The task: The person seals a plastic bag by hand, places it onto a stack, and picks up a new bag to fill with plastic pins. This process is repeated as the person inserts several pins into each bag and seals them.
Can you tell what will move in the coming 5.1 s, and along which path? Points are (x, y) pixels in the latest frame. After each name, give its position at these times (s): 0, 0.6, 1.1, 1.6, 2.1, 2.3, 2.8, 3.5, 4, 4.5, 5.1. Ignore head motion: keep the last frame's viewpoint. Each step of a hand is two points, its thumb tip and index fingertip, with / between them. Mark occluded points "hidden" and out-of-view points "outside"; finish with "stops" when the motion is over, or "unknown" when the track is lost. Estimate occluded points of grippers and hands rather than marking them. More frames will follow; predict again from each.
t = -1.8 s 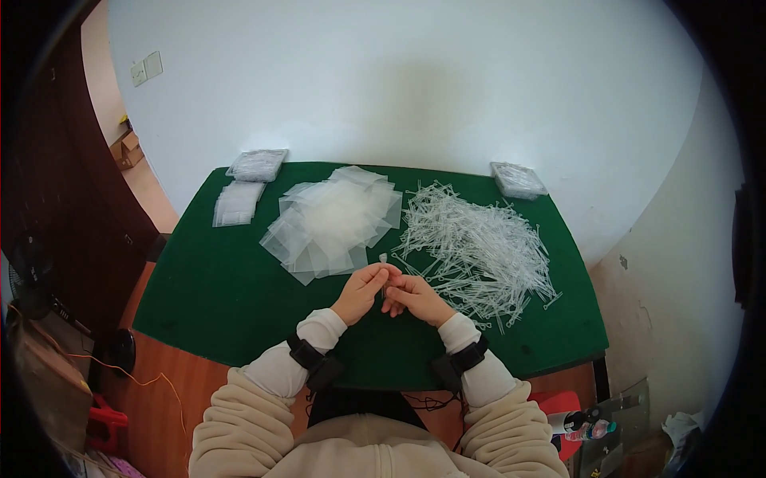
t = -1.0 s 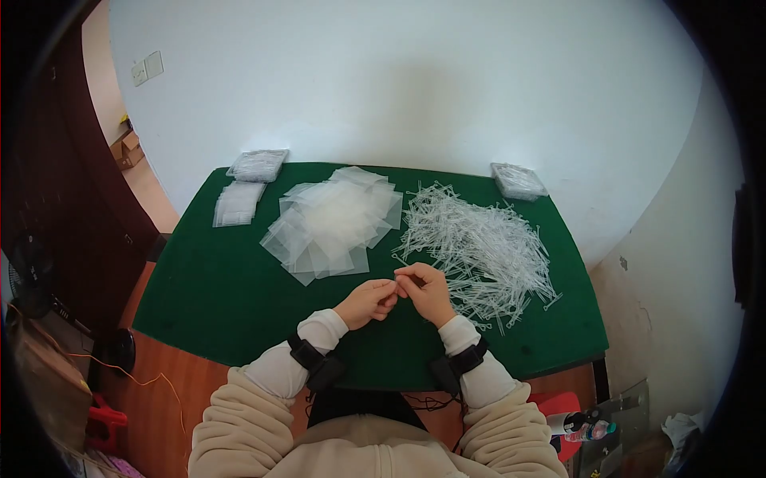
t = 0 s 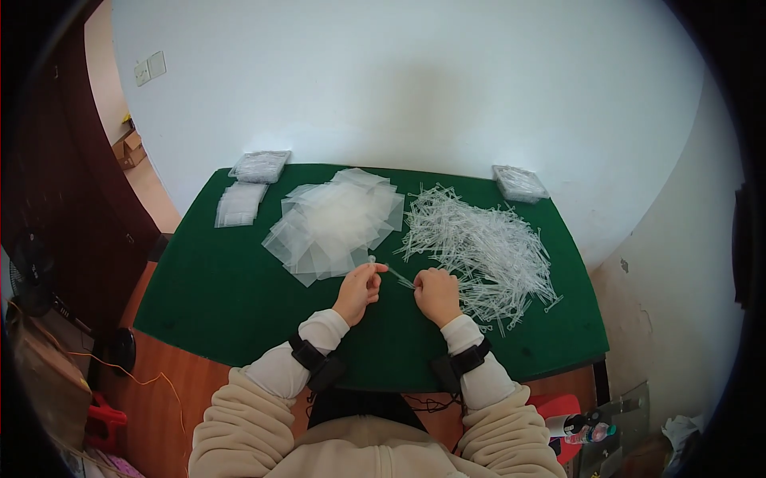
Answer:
bunch of clear plastic pins: (371, 266) (365, 263) (364, 266) (367, 264) (387, 299) (386, 300) (391, 294) (386, 277) (363, 261) (355, 258) (375, 268)
clear plastic loop pin: (401, 280) (394, 277) (392, 277) (401, 281) (393, 278) (392, 277) (391, 276) (399, 281) (396, 282) (394, 286) (385, 274)
left hand: (372, 264)/(384, 269) (368, 259)/(379, 265) (378, 266)/(380, 270) (370, 261)/(378, 268) (394, 287)/(401, 301) (394, 288)/(402, 302) (395, 289)/(402, 300) (387, 278)/(395, 288) (365, 260)/(375, 265) (354, 254)/(367, 258) (373, 261)/(388, 268)
right hand: (419, 285)/(419, 285) (407, 280)/(407, 274) (401, 279)/(404, 277) (423, 262)/(417, 260) (409, 278)/(402, 275) (409, 279)/(403, 276) (405, 279)/(399, 275) (403, 280)/(405, 274) (412, 286)/(414, 282) (412, 287)/(415, 286) (393, 286)/(394, 293)

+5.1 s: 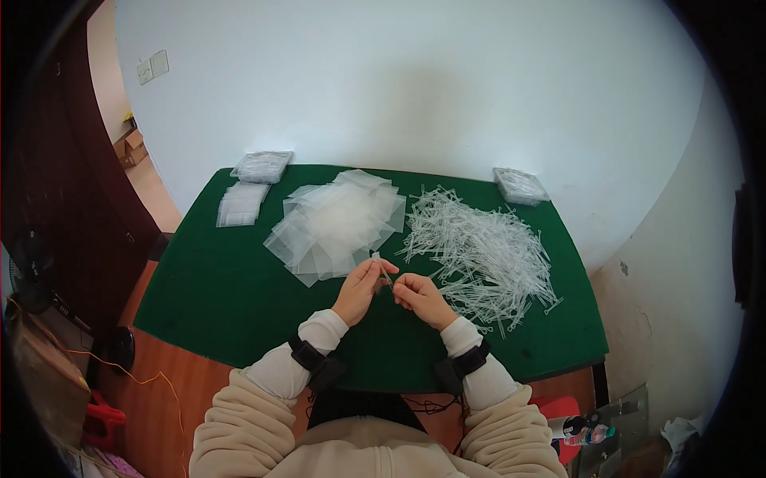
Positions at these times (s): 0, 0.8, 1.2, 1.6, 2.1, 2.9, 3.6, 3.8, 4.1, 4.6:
bunch of clear plastic pins: (377, 269) (386, 274) (397, 281) (388, 273) (374, 274) (372, 265) (397, 294) (397, 296) (398, 296) (366, 260)
left hand: (375, 262)/(390, 269) (387, 275)/(401, 280) (393, 281)/(396, 291) (388, 278)/(393, 287) (376, 266)/(385, 272) (374, 263)/(384, 269) (400, 286)/(408, 298) (400, 288)/(409, 300) (401, 290)/(406, 302) (365, 260)/(374, 267)
right hand: (394, 288)/(396, 294) (391, 293)/(393, 300) (419, 278)/(424, 275) (425, 297)/(429, 289) (440, 290)/(445, 292) (409, 283)/(408, 282) (412, 278)/(410, 273) (410, 281)/(407, 276) (409, 282)/(406, 276) (421, 292)/(423, 283)

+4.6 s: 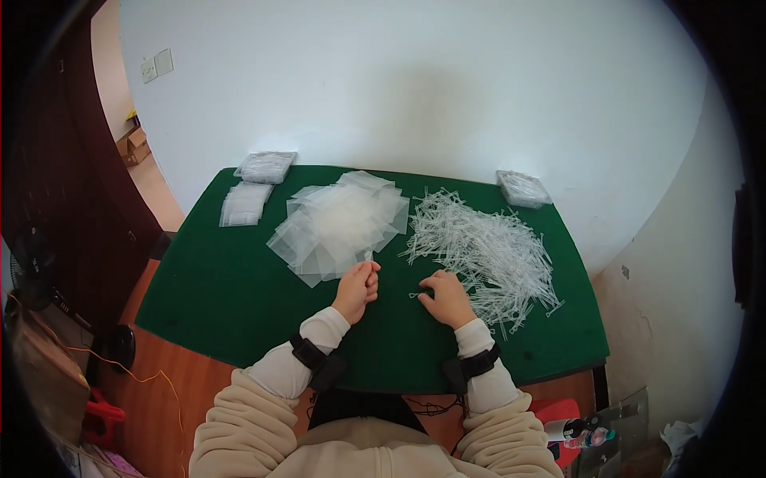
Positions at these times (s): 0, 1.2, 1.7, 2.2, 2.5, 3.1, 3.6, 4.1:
bunch of clear plastic pins: (369, 262) (375, 266) (400, 291) (399, 302) (400, 299) (372, 270) (369, 268) (391, 291)
clear plastic loop pin: (423, 295) (412, 304) (412, 304) (406, 304) (402, 304) (396, 305) (399, 311) (412, 284)
left hand: (367, 261)/(376, 269) (377, 266)/(387, 275) (400, 286)/(408, 297) (404, 294)/(411, 305) (404, 299)/(411, 305) (368, 260)/(378, 262) (363, 258)/(373, 260) (390, 279)/(399, 287)
right hand: (424, 294)/(426, 285) (416, 279)/(420, 278) (413, 282)/(415, 279) (410, 284)/(410, 280) (408, 289)/(406, 285) (402, 299)/(402, 290) (404, 310)/(405, 304) (412, 282)/(413, 265)

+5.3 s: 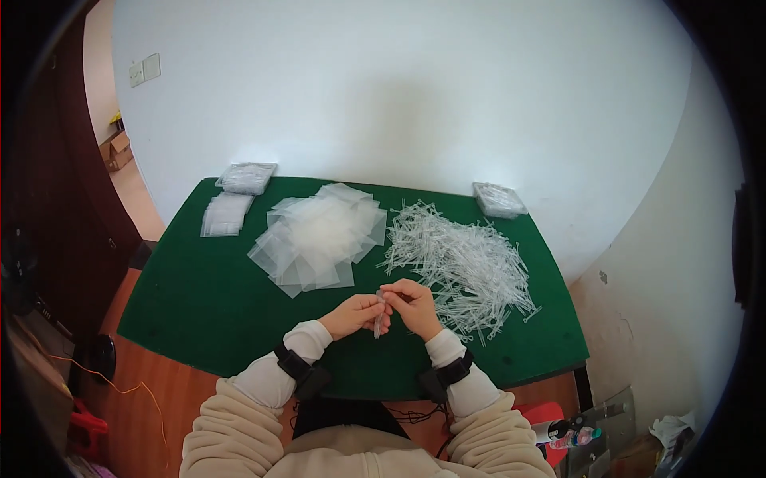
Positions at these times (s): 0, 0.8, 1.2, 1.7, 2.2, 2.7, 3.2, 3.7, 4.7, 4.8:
bunch of clear plastic pins: (378, 314) (382, 299) (374, 293) (360, 288) (374, 302) (377, 309) (379, 298) (379, 297) (365, 289) (366, 290)
left hand: (383, 305)/(389, 314) (381, 305)/(386, 311) (377, 299)/(382, 302) (361, 280)/(368, 283) (377, 297)/(384, 303) (381, 304)/(390, 311) (380, 305)/(387, 303) (380, 305)/(386, 306) (368, 289)/(374, 290) (369, 290)/(375, 291)
right hand: (387, 297)/(383, 289) (419, 294)/(420, 288) (414, 297)/(414, 294) (407, 287)/(407, 281) (395, 288)/(395, 282) (388, 292)/(389, 288) (386, 294)/(386, 288) (399, 304)/(401, 292) (398, 290)/(398, 285) (398, 288)/(397, 283)

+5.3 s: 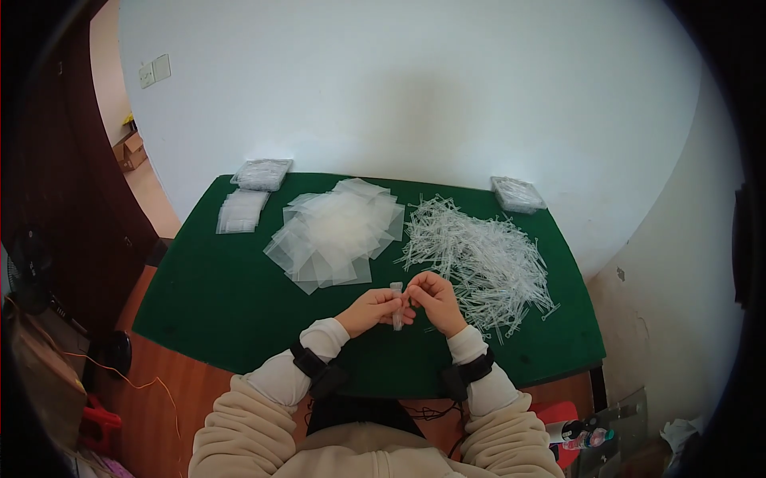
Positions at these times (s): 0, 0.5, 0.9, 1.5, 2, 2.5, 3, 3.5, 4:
bunch of clear plastic pins: (396, 306) (398, 313) (399, 315) (399, 296) (322, 246) (321, 249) (326, 252) (332, 255) (356, 270)
clear plastic bag: hidden hidden hidden hidden hidden (368, 303) (387, 295) (400, 298) (386, 287)
clear plastic bag: hidden hidden hidden (353, 267) (353, 267) (361, 281) stops
left hand: (401, 299)/(410, 304) (403, 307)/(410, 313) (403, 310)/(411, 315) (399, 303)/(402, 297) (317, 239)/(326, 237) (316, 242)/(323, 240) (324, 244)/(330, 243) (329, 246)/(336, 245) (349, 258)/(357, 257)
right hand: (411, 289)/(411, 289) (410, 289)/(410, 287) (409, 291)/(408, 287) (401, 301)/(402, 293) (354, 305)/(354, 288) (402, 327)/(388, 307) (371, 305)/(386, 287) (367, 309)/(378, 275) (368, 295)/(382, 258)

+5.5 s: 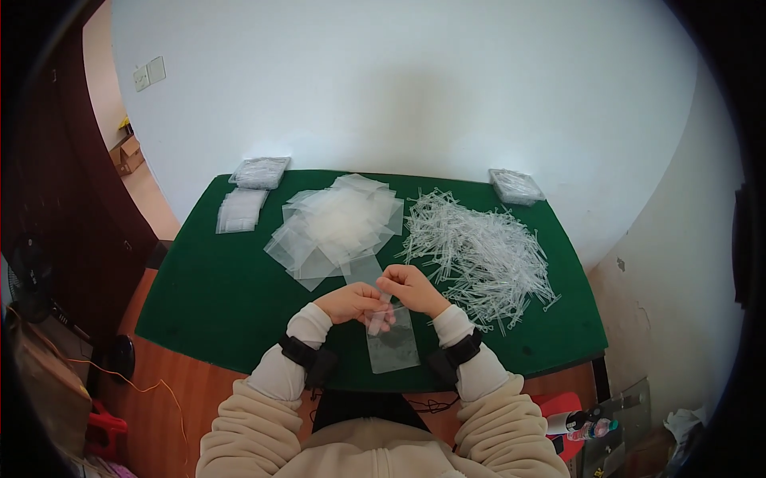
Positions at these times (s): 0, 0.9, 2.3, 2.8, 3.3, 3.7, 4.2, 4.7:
bunch of clear plastic pins: (379, 313) (375, 317) (352, 288) (362, 292) (371, 287) (372, 285) (383, 275) (372, 280)
clear plastic bag: (391, 339) (372, 324) (359, 292) (364, 290) (371, 282) (372, 281) (381, 273) (372, 279)
left hand: (387, 305)/(391, 315) (379, 307)/(375, 300) (353, 266)/(350, 258) (359, 268)/(356, 278) (343, 250)/(351, 269) (344, 251)/(350, 268) (358, 263)/(361, 270) (364, 272)/(362, 247)
right hand: (381, 280)/(385, 286) (378, 292)/(385, 292) (380, 280)/(381, 283) (380, 279)/(383, 286) (394, 262)/(388, 275) (401, 259)/(396, 275) (408, 255)/(411, 254) (383, 283)/(382, 259)

